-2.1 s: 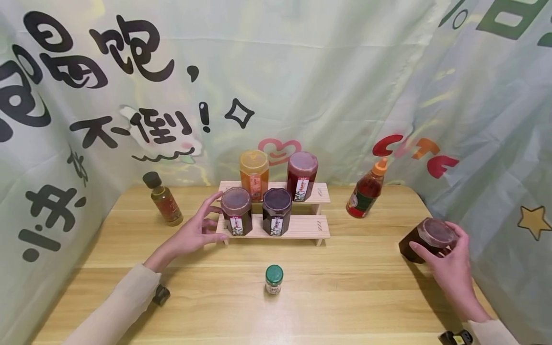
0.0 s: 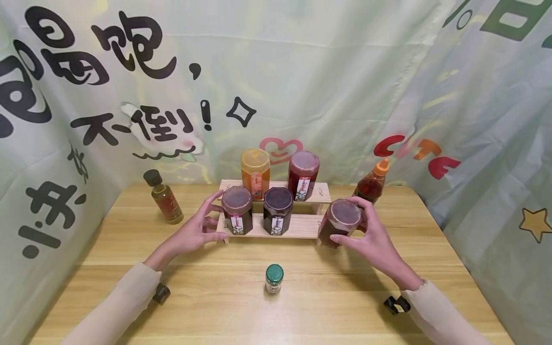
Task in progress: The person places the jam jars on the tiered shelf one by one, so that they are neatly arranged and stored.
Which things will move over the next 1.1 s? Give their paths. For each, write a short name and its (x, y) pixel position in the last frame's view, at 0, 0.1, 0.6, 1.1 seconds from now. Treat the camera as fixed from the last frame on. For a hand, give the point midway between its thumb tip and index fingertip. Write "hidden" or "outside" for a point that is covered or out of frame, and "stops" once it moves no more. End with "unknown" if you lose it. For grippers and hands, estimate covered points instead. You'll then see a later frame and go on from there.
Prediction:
dark brown jam jar: (339, 222) (334, 222) (325, 219) (322, 215)
right hand: (346, 218) (341, 218) (329, 214) (325, 210)

